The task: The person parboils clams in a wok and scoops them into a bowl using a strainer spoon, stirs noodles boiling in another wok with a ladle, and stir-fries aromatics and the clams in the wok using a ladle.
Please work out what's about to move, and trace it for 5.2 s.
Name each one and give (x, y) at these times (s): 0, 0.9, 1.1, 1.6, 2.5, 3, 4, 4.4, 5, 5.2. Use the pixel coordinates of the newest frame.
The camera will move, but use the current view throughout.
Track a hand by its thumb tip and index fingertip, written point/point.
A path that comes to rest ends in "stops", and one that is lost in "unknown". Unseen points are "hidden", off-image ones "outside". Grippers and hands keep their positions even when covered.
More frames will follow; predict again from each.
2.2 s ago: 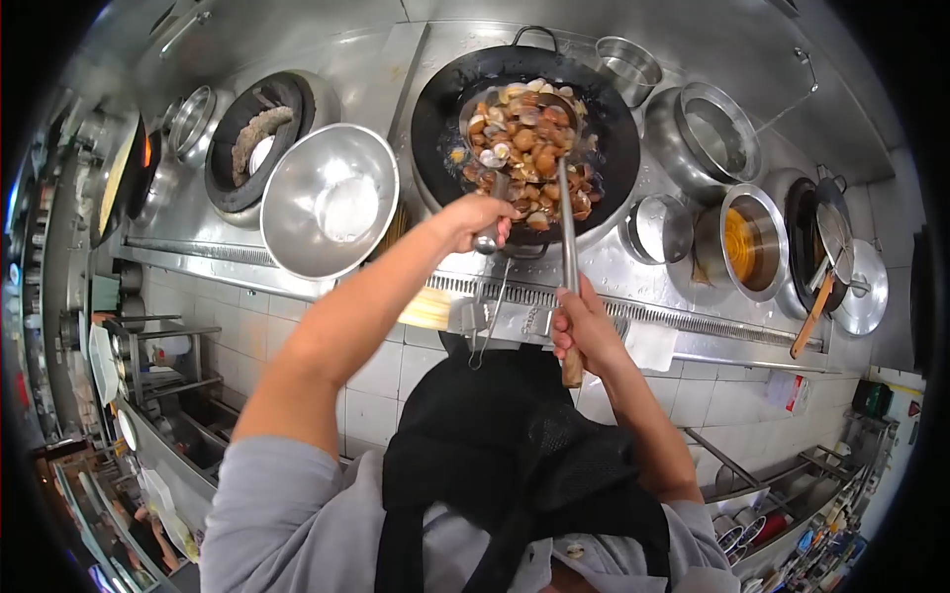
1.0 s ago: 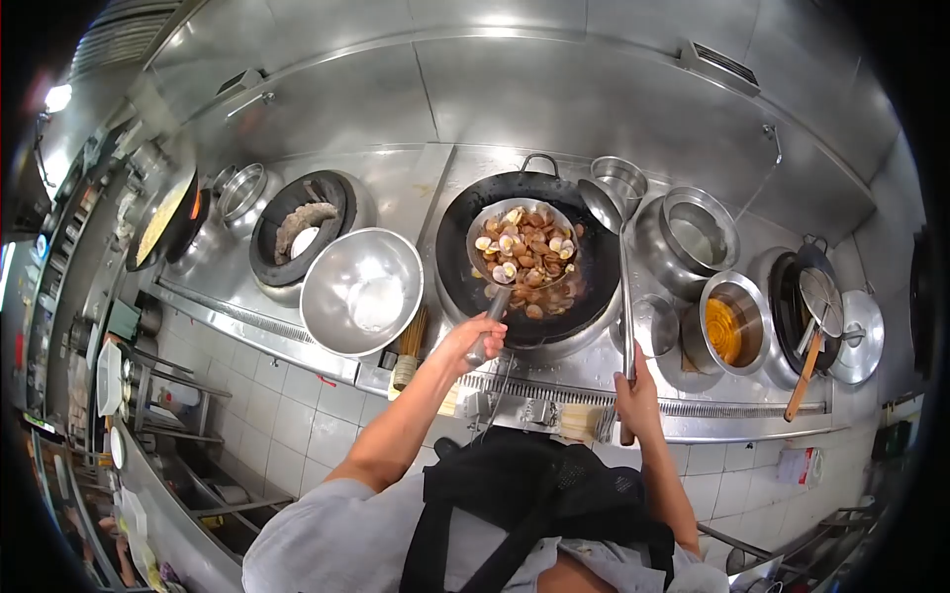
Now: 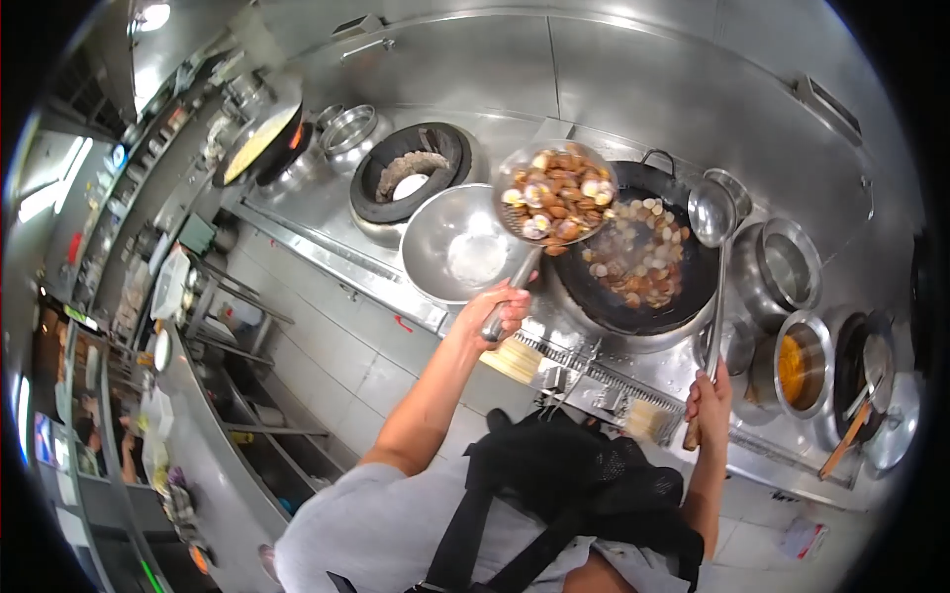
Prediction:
perforated steel strainer spoon: (552, 203) (434, 188) (546, 162) (633, 177) (621, 245) (635, 258) (642, 248) (639, 247) (484, 191) (447, 224)
long steel ladle with wooden grip: (720, 296) (711, 280) (732, 268) (724, 233) (709, 338) (665, 355) (752, 308) (709, 329) (729, 312) (720, 326)
left hand: (521, 294)/(535, 283) (435, 283)/(409, 256) (502, 248)/(492, 221) (583, 219)/(575, 195) (601, 312)/(592, 317) (644, 310)/(641, 312) (612, 322)/(618, 319) (613, 325)/(616, 319) (479, 305)/(477, 288) (450, 313)/(445, 299)
right hand: (700, 373)/(715, 350) (703, 364)/(720, 331) (739, 335)/(746, 305) (757, 293)/(753, 264) (713, 397)/(715, 378) (650, 397)/(654, 385) (724, 388)/(739, 364) (697, 403)/(711, 371) (706, 406)/(723, 378) (696, 414)/(713, 384)

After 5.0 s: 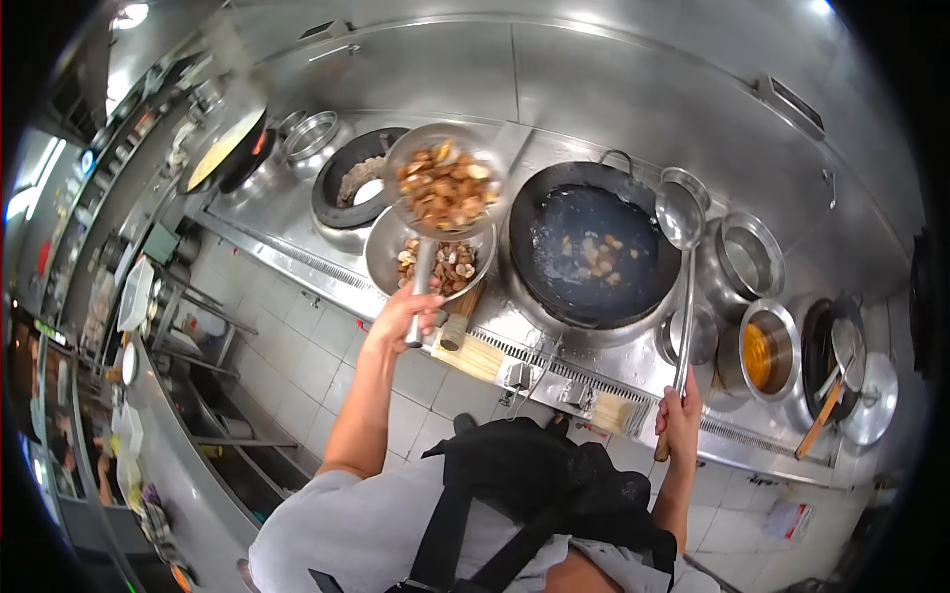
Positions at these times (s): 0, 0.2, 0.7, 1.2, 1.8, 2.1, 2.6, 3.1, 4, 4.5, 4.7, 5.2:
perforated steel strainer spoon: (442, 190) (407, 224) (447, 167) (570, 199) (589, 241) (612, 261) (630, 251) (571, 237) (426, 162) (579, 201) (595, 219) (634, 243)
long steel ladle with wooden grip: (689, 299) (680, 312) (677, 279) (677, 253) (701, 290) (701, 313) (744, 290) (685, 306) (693, 296) (730, 306) (742, 310) (753, 310)
left hand: (439, 300)/(437, 284) (411, 311)/(406, 298) (432, 263)/(425, 263) (544, 253)/(530, 257) (575, 304)/(565, 311) (606, 308)/(605, 320) (597, 309)/(601, 313) (552, 307)/(555, 309) (406, 285)/(401, 269) (550, 267)/(543, 261) (579, 285)/(571, 286) (612, 301)/(603, 304)
right hand: (672, 390)/(686, 364) (662, 399)/(677, 370) (682, 355)/(691, 326) (693, 311)/(690, 286) (710, 361)/(704, 340) (693, 396)/(689, 371) (720, 383)/(728, 357) (682, 396)/(693, 363) (671, 385)/(689, 355) (696, 388)/(707, 361) (705, 393)/(714, 367) (714, 392)/(721, 366)

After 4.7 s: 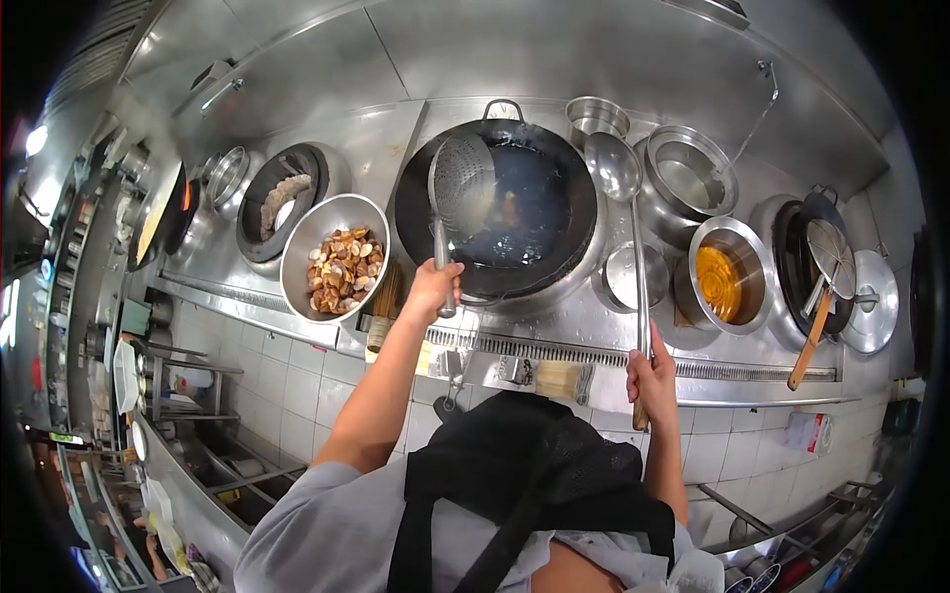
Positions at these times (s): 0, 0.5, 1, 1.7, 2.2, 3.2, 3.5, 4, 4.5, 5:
perforated steel strainer spoon: (460, 190) (516, 203) (523, 210) (505, 230) (474, 216) (431, 164) (435, 163) (416, 166) (394, 196) (250, 201)
long steel ladle with wooden grip: (640, 261) (654, 256) (621, 271) (615, 288) (621, 341) (641, 305) stops
left hand: (461, 266)/(454, 269) (499, 274)/(491, 280) (512, 280)/(511, 285) (496, 285)/(502, 291) (457, 280)/(464, 284) (384, 269)/(403, 262) (393, 264)/(409, 258) (391, 273)/(403, 267) (400, 298)/(413, 290) (293, 304)/(300, 292)
right hand: (635, 356)/(646, 321) (649, 352)/(657, 318) (627, 366)/(638, 328) (611, 396)/(628, 357) (601, 424)/(627, 396) (584, 255)/(587, 252) (583, 253)/(586, 249) (605, 231)/(608, 232) (518, 224)/(522, 218) (409, 203)/(407, 186)

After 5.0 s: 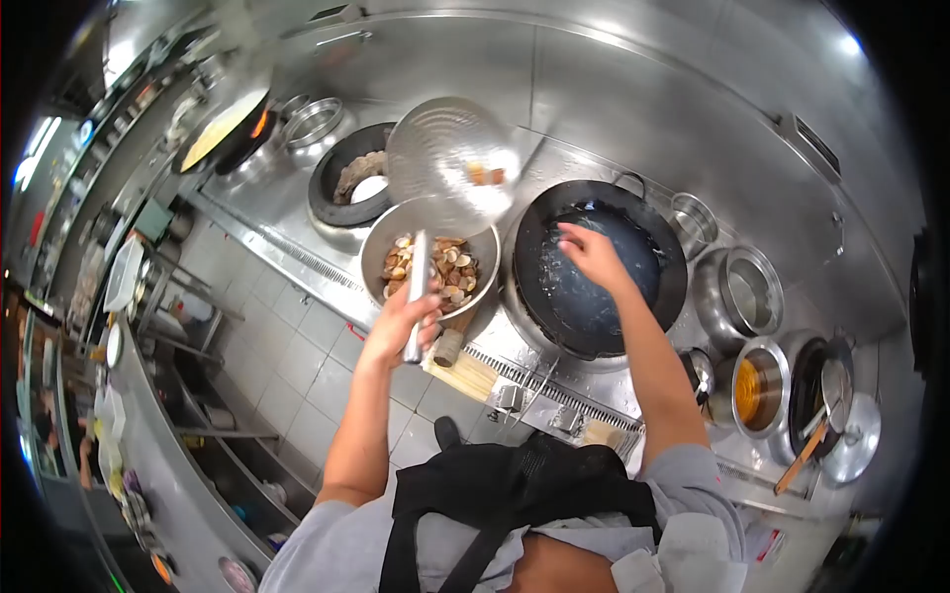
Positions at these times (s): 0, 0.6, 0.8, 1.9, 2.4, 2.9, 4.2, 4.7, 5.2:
perforated steel strainer spoon: (450, 175) (414, 189) (540, 223) (690, 410) hidden hidden hidden hidden hidden
long steel ladle with wooden grip: (699, 388) (699, 388) (679, 434) (667, 386) hidden hidden (204, 145) (198, 137) (190, 133)
orange cloth: hidden hidden hidden hidden hidden hidden (129, 361) (100, 291) (113, 286)
left hand: (437, 302)/(439, 289) (401, 298)/(398, 284) (476, 334)/(482, 317) (553, 471)/(548, 454) unknown
right hand: (563, 245)/(562, 227) (646, 479)/(663, 480) (643, 481)/(653, 478) (658, 471)/(659, 463) unknown

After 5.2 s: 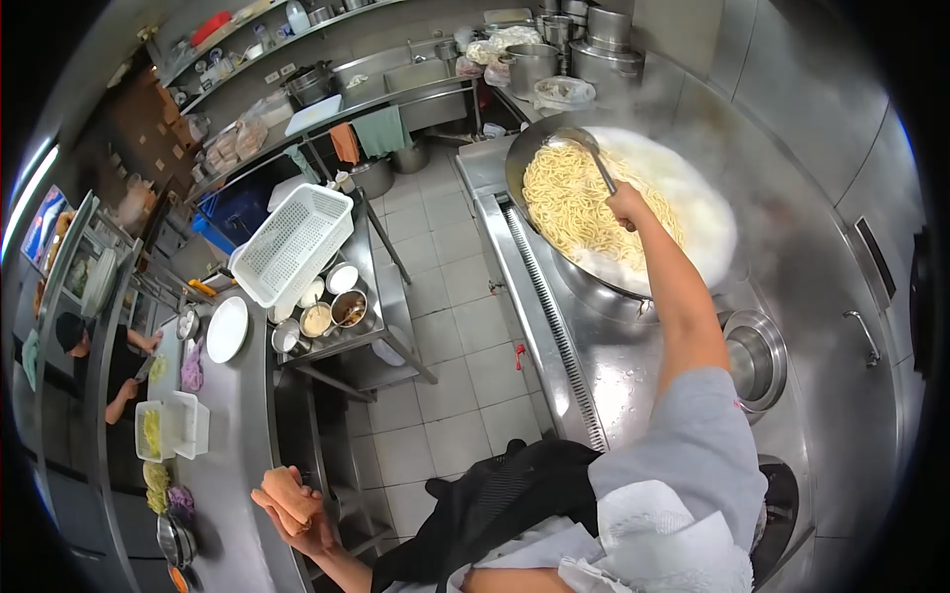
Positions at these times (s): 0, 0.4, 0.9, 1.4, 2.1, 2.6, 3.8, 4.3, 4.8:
long steel ladle with wooden grip: (598, 163) (598, 209) (659, 275) (726, 319) (742, 417) (723, 416) (637, 475) (624, 470) (622, 469)
orange cloth: (288, 500) (306, 461) (344, 408) (352, 409) (330, 433) (445, 418) (517, 380) stops
left hand: (265, 505)/(269, 474) (283, 467)/(291, 437) (320, 406)/(342, 377) (330, 403)/(345, 369) (317, 432)/(326, 396) (449, 392)/(458, 392) (521, 363)/(528, 367) stops
right hand: (614, 202)/(609, 189) (637, 252)/(621, 226) (706, 339)/(694, 302) (757, 407)/(761, 365) (723, 441)/(724, 441) (695, 468)/(714, 454) (565, 528)/(589, 530) (555, 523)/(578, 525) (553, 525)/(577, 523)

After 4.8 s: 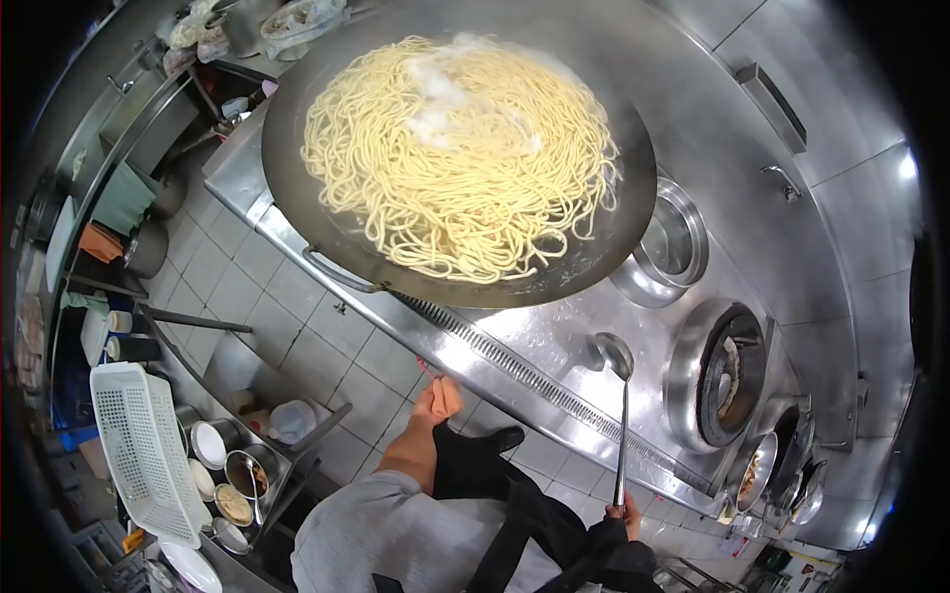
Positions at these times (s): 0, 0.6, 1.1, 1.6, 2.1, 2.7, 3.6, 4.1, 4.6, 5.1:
long steel ladle with wooden grip: (623, 423) (617, 431) (625, 433) (703, 544) outside outside (774, 533) (783, 534) stops
orange cloth: (445, 396) (439, 395) (440, 396) (482, 485) (695, 558) (732, 571) (745, 562) (753, 545) (773, 539) (769, 538)
left hand: (436, 376)/(444, 376) (431, 374)/(440, 374) (433, 377)/(443, 375) (493, 463)/(496, 477) (707, 557)/(700, 550) (737, 574)/(730, 571) (755, 552)/(748, 555) (761, 532)/(757, 531) (773, 541)/(772, 533) (777, 539)/(774, 533)
right hand: (608, 509)/(621, 490) (598, 514)/(611, 494) (604, 515)/(612, 496) (634, 586)/(638, 580) outside outside (752, 543)/(752, 543) (759, 545)/(762, 535) (777, 540)/(779, 535) (775, 536)/(771, 530)

